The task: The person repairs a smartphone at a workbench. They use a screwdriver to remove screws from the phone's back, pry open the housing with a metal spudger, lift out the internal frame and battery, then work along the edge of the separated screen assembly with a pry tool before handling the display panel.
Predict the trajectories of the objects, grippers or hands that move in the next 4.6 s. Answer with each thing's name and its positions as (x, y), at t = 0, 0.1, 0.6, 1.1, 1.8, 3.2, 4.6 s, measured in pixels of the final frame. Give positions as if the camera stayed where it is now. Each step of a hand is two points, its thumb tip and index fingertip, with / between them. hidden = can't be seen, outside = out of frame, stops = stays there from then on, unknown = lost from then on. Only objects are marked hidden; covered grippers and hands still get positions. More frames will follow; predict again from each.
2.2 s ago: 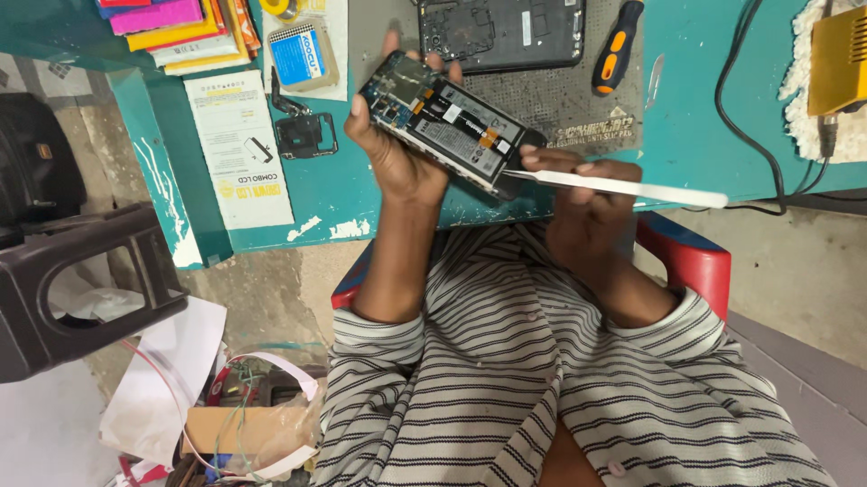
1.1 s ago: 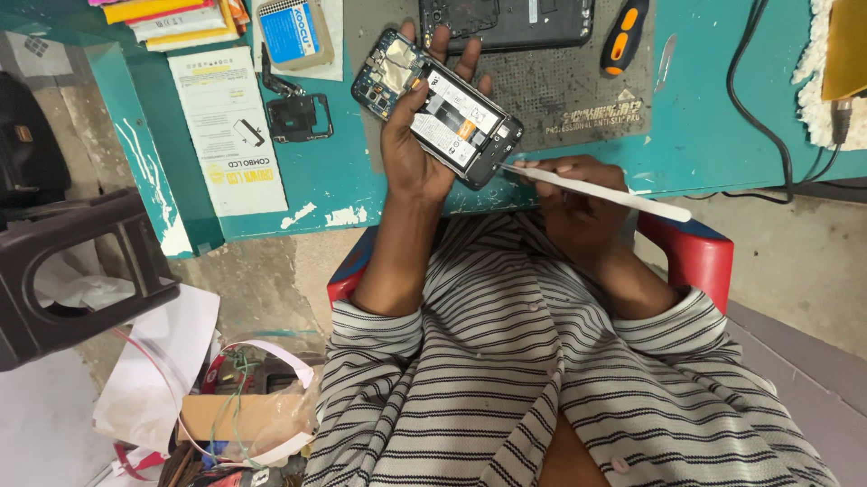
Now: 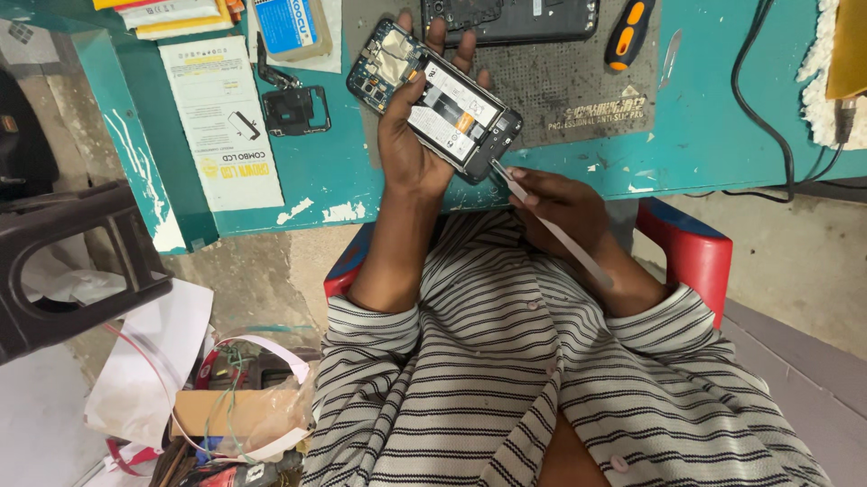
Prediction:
opened smartphone with exposed battery: (433, 101) (434, 102) (439, 100) (437, 101) (440, 104) (440, 108) (450, 114)
metal tweezers: (551, 226) (549, 228) (556, 218) (528, 221) (529, 212) (640, 28) (565, 133)
small black phone speaker cover: (492, 146) (492, 146) (497, 146) (483, 145) (487, 142) (531, 8) (511, 21)
left hand: (420, 81)/(409, 16) (419, 79)/(409, 14) (427, 80)/(415, 14) (426, 80)/(413, 16) (435, 85)/(416, 19) (432, 85)/(411, 22) (448, 94)/(451, 22)
right hand: (516, 200)/(527, 194) (515, 200)/(510, 176) (515, 199)/(518, 187) (489, 199)/(501, 178) (493, 193)/(503, 175) (580, 0)/(577, 4) (532, 166)/(535, 129)

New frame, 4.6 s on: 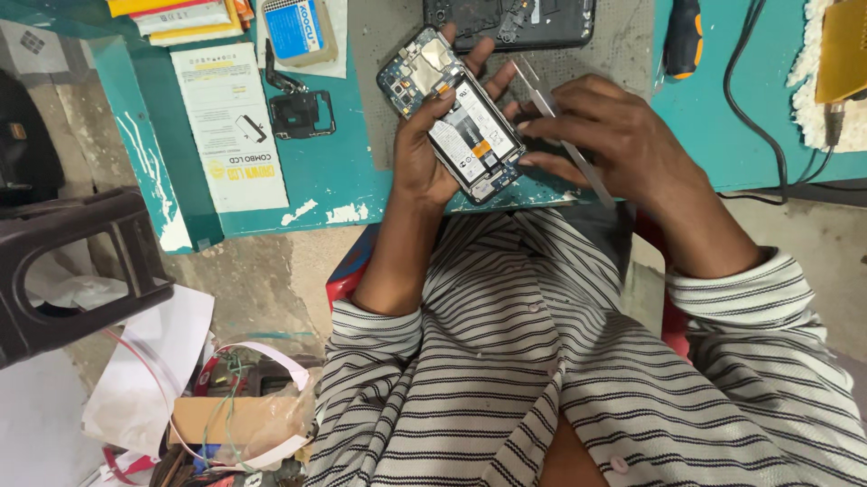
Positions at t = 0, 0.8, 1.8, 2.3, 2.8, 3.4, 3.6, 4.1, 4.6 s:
metal tweezers: (564, 133) (555, 129) (509, 150) (528, 194) (562, 203) (551, 102) (554, 102) (534, 112) (518, 114)
left hand: (449, 95)/(452, 27) (449, 95)/(450, 28) (415, 91)/(476, 42) (405, 94)/(470, 31) (414, 99)/(471, 37) (487, 125)/(472, 32) (488, 110)/(474, 34) (470, 96)/(468, 36) (472, 95)/(469, 39)
right hand: (531, 166)/(534, 129) (510, 145)/(519, 127) (484, 166)/(487, 156) (518, 225)/(516, 211) (527, 221)/(539, 201) (492, 126)/(526, 99) (492, 121)/(526, 98) (488, 119)/(509, 117) (478, 102)/(497, 119)

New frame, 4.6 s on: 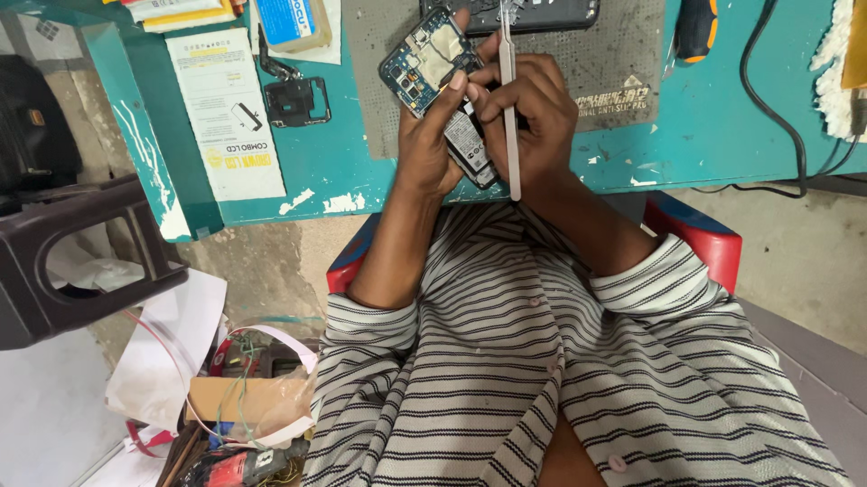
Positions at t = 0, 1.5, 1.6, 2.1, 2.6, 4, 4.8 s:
opened smartphone with exposed battery: (450, 99) (451, 96) (450, 95) (449, 95) (445, 95) (444, 131) (441, 127)
metal tweezers: (509, 101) (524, 144) (522, 147) (558, 146) (544, 158) (618, 55) (624, 40)
left hand: (462, 81)/(461, 21) (385, 82)/(444, 19) (374, 81)/(444, 20) (342, 82)/(439, 14) (341, 86)/(435, 15) (426, 134)/(392, 87) (418, 140)/(360, 84)
right hand: (468, 89)/(486, 107) (486, 149)/(506, 148) (489, 157)/(506, 157) (486, 192)/(532, 160) (481, 194)/(526, 164) (661, 52)/outside (670, 113)/(676, 83)

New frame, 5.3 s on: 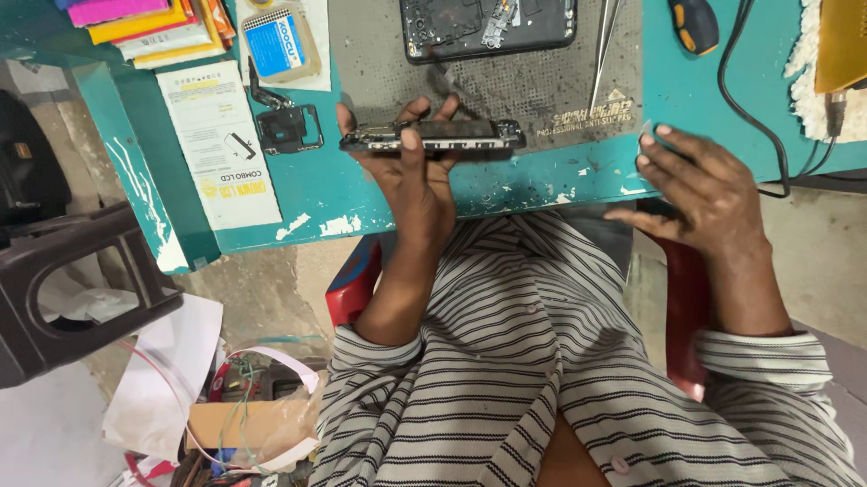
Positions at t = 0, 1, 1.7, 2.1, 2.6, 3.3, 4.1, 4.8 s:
opened smartphone with exposed battery: (433, 138) (447, 130) (447, 132) (448, 131) (452, 126) stops
thin metal pry blade: (646, 133) (658, 144) hidden hidden hidden (503, 144) (500, 143) (510, 125)
left hand: (409, 136)/(344, 105) (431, 118)/(372, 102) (431, 119)/(371, 103) (433, 119)/(373, 103) (437, 114)/(377, 99) (443, 111)/(377, 98) stops
right hand: (616, 200)/(644, 164) (644, 195)/(655, 171) (654, 193)/(680, 169) (689, 196)/(686, 183) (703, 193)/(700, 182) (508, 164)/(516, 164) (514, 168)/(512, 162) (511, 134)/(534, 126)

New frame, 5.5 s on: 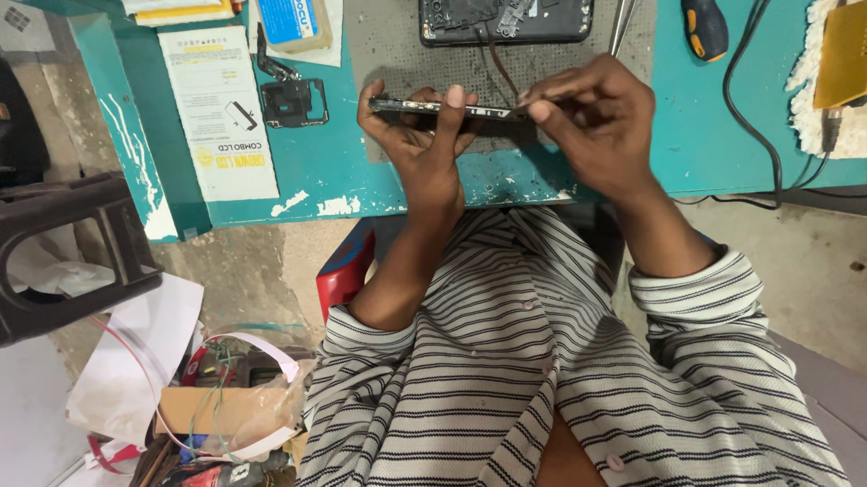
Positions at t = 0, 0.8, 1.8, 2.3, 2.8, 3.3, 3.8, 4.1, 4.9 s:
thin metal pry blade: (528, 106) (503, 136) (499, 132) (509, 109) (542, 87) (495, 141) (490, 136) (489, 136) (537, 75)
right hand: (538, 106)/(556, 95) (516, 154)/(520, 153) (505, 152)/(514, 145) (516, 115)/(538, 113) (554, 88)/(574, 83) (509, 167)/(508, 161) (499, 160)/(504, 157) (499, 156)/(502, 155) (551, 83)/(576, 79)

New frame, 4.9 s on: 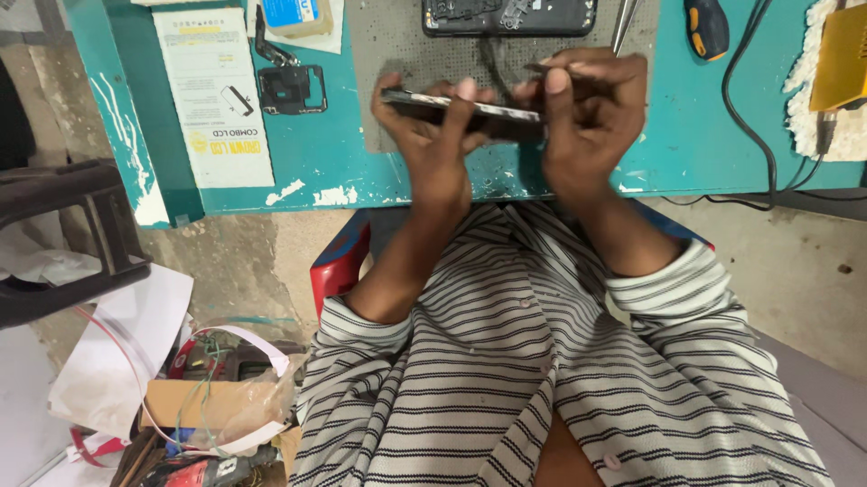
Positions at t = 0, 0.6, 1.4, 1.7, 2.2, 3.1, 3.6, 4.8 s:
opened smartphone with exposed battery: (471, 114) (516, 101) (521, 107) (522, 108) (522, 110) (523, 110) (523, 108) (505, 108)
thin metal pry blade: (542, 68) (604, 33) (526, 125) (521, 127) (517, 129) (533, 115) (491, 130) (489, 117)
left hand: (468, 97)/(403, 74) (487, 114)/(428, 68) (507, 117)/(458, 94) (506, 115)/(458, 94) (505, 119)/(458, 97) (506, 116)/(459, 95) (495, 114)/(455, 96) (490, 115)/(454, 97)
right hand: (556, 76)/(581, 73) (599, 43)/(623, 43) (538, 144)/(538, 135) (533, 142)/(535, 142) (531, 141)/(528, 144) (537, 122)/(555, 121) (502, 147)/(506, 142) (498, 130)/(507, 128)

